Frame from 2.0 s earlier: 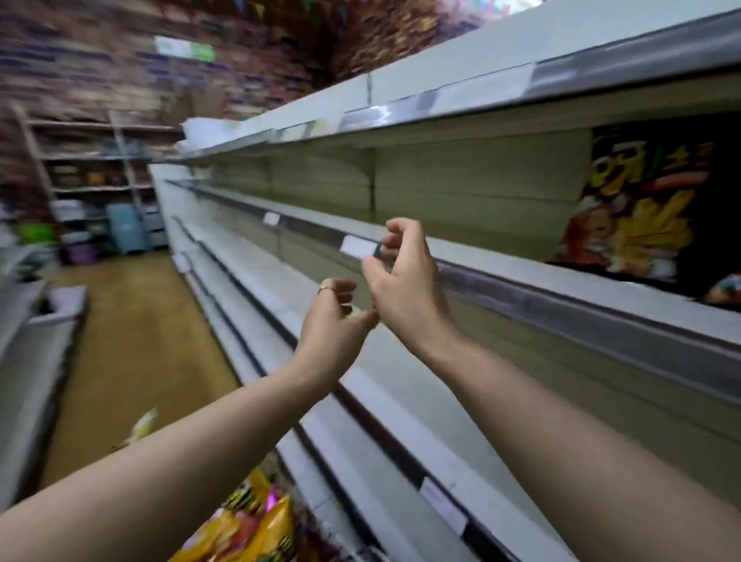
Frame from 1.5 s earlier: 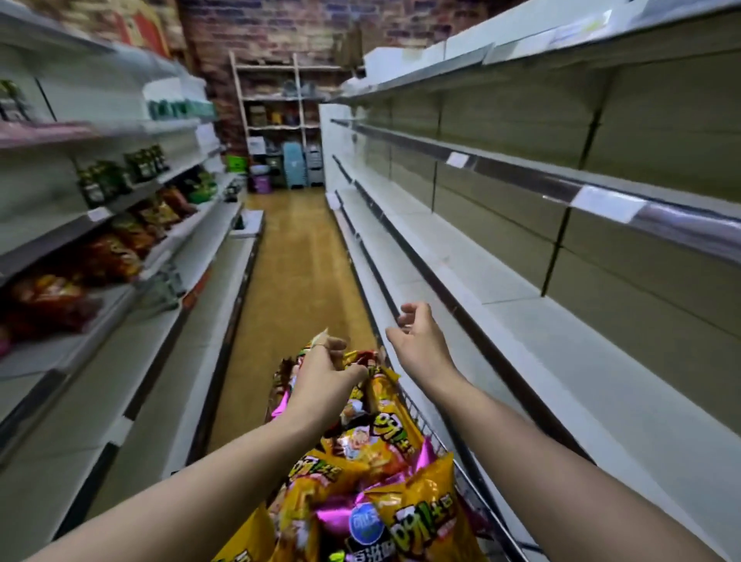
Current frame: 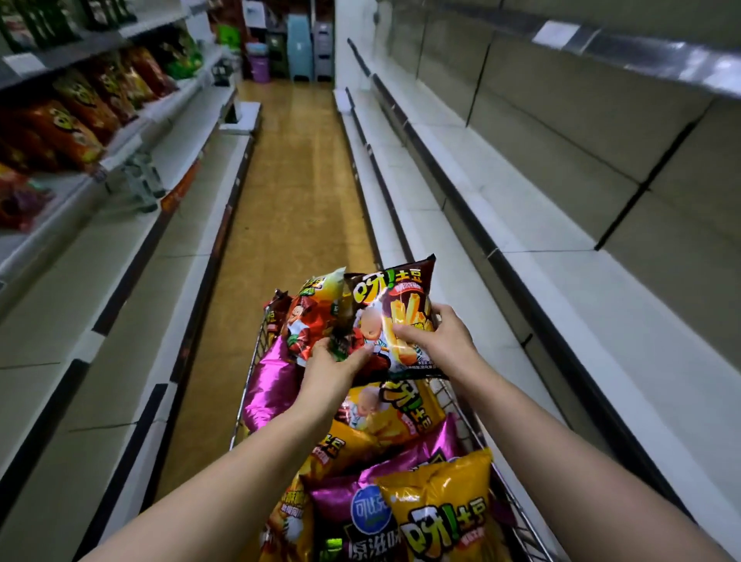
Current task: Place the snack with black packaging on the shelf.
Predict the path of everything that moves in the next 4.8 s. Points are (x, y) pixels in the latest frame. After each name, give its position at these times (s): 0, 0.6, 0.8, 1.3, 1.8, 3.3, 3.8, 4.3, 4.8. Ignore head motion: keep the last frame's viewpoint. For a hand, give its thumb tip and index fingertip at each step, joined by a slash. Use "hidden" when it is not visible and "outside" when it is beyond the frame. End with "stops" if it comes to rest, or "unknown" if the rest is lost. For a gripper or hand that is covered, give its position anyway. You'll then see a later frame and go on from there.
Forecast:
black potato-stick snack bag: (394, 319) outside hidden hidden hidden hidden hidden hidden hidden
orange and pale green snack bag: (315, 313) (315, 313) (315, 313) (315, 313) (315, 313) (315, 313) (315, 313) (313, 304) (335, 311)
left hand: (373, 339)/(333, 332) outside/(669, 225) unknown
right hand: (391, 325)/(421, 304) outside unknown

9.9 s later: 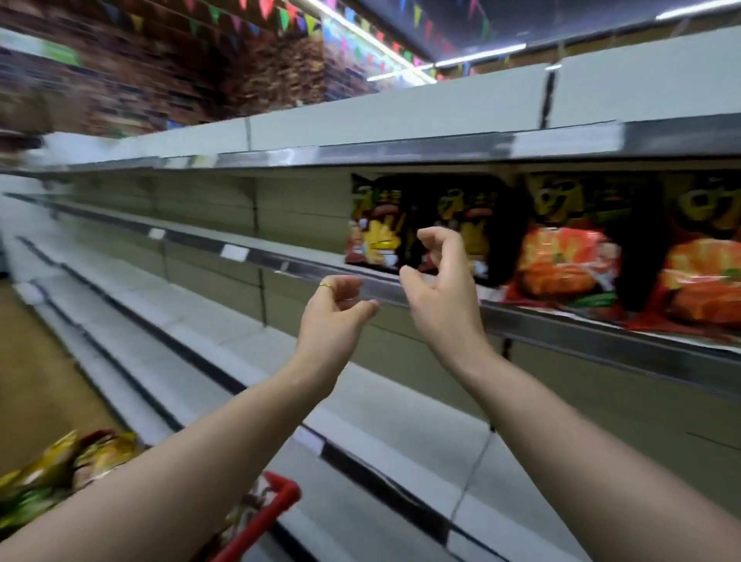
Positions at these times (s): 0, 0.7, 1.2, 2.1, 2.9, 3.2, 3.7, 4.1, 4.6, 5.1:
black potato-stick snack bag: outside outside outside outside outside (46, 381) (123, 294) (272, 256) (420, 226) (445, 235)
left hand: (375, 300)/(365, 281) outside outside outside outside (24, 402)/(10, 411) (118, 322)/(120, 315) (259, 282)/(268, 273) (408, 245)/(412, 244) (432, 264)/(433, 259)
right hand: (404, 266)/(413, 230) (49, 382)/(49, 358) (38, 446)/(36, 435) outside (47, 379)/(36, 380) (90, 340)/(75, 344) (124, 314)/(159, 281) (266, 267)/(299, 239) (419, 241)/(432, 223) (448, 251)/(472, 240)

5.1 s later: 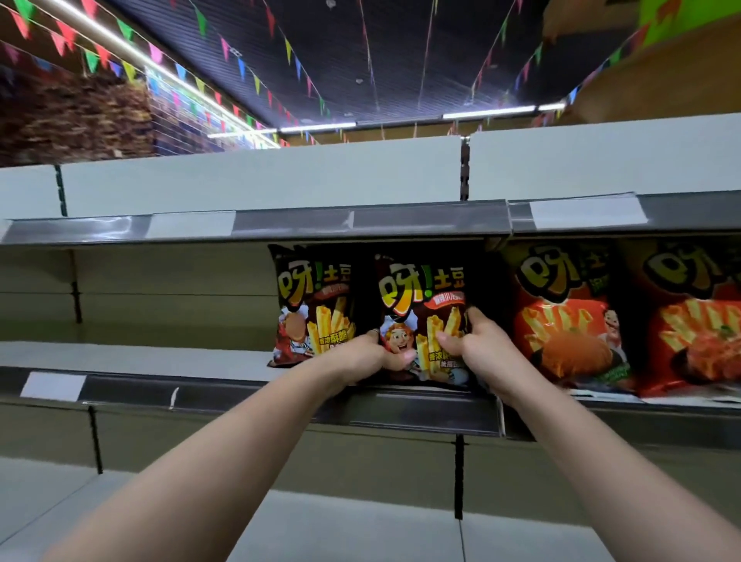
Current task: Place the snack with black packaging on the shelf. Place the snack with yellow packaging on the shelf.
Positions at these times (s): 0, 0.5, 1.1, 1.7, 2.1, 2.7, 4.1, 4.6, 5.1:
left hand: (418, 355)/(408, 346) (371, 381)/(345, 334) outside unknown
right hand: (430, 335)/(445, 315) (391, 316)/(421, 280) outside/(119, 506) unknown

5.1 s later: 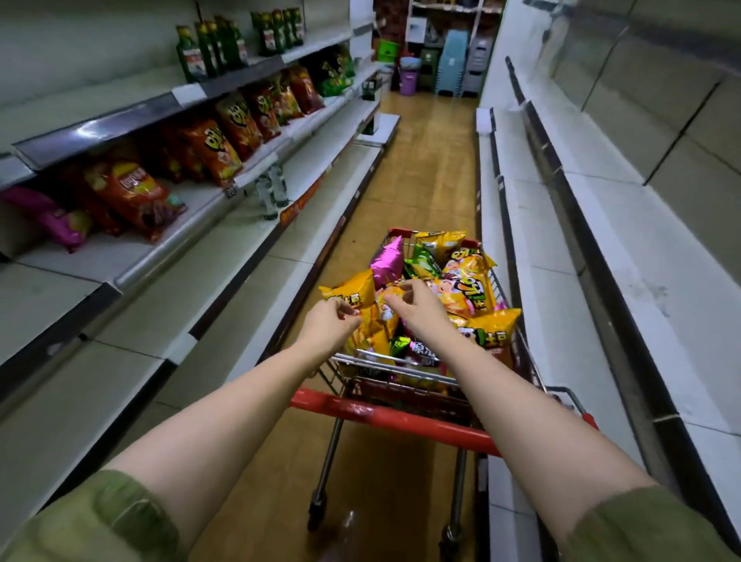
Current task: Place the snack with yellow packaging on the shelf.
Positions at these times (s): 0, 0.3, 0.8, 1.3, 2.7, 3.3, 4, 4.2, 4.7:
yellow potato-stick snack bag: (359, 311) (354, 310) (402, 272) (733, 218) hidden hidden hidden hidden hidden
yellow potato-stick snack bag: (489, 334) (489, 334) (489, 334) (489, 334) (489, 334) (489, 334) (489, 334) (489, 334) (479, 350)
left hand: (362, 317)/(355, 316) (334, 302)/(329, 301) (385, 268)/(369, 258) (706, 243)/(665, 221) unknown
right hand: (383, 293)/(398, 285) (334, 299)/(380, 282) (398, 250)/(417, 241) outside unknown

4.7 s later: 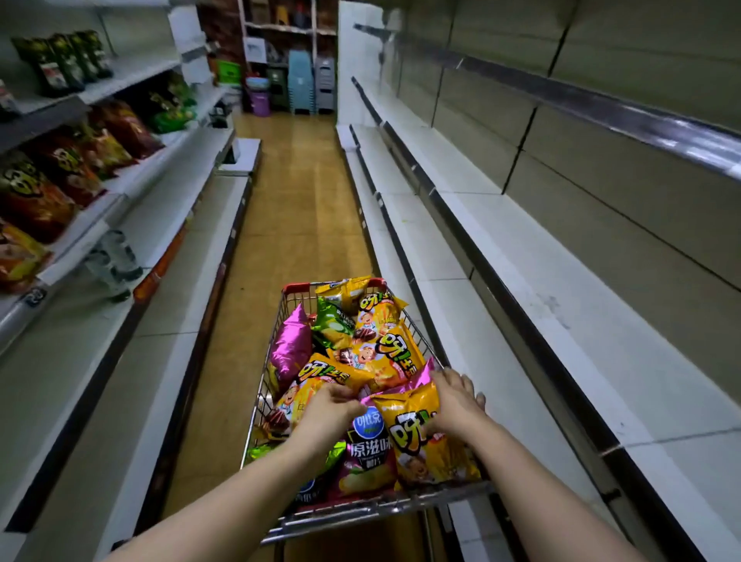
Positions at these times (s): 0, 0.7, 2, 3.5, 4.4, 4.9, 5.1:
yellow potato-stick snack bag: (426, 435) (409, 365) hidden hidden hidden hidden hidden
left hand: (367, 405)/(355, 393) (403, 405)/(365, 353) unknown
right hand: (420, 427)/(431, 365) (418, 362)/(431, 324) unknown

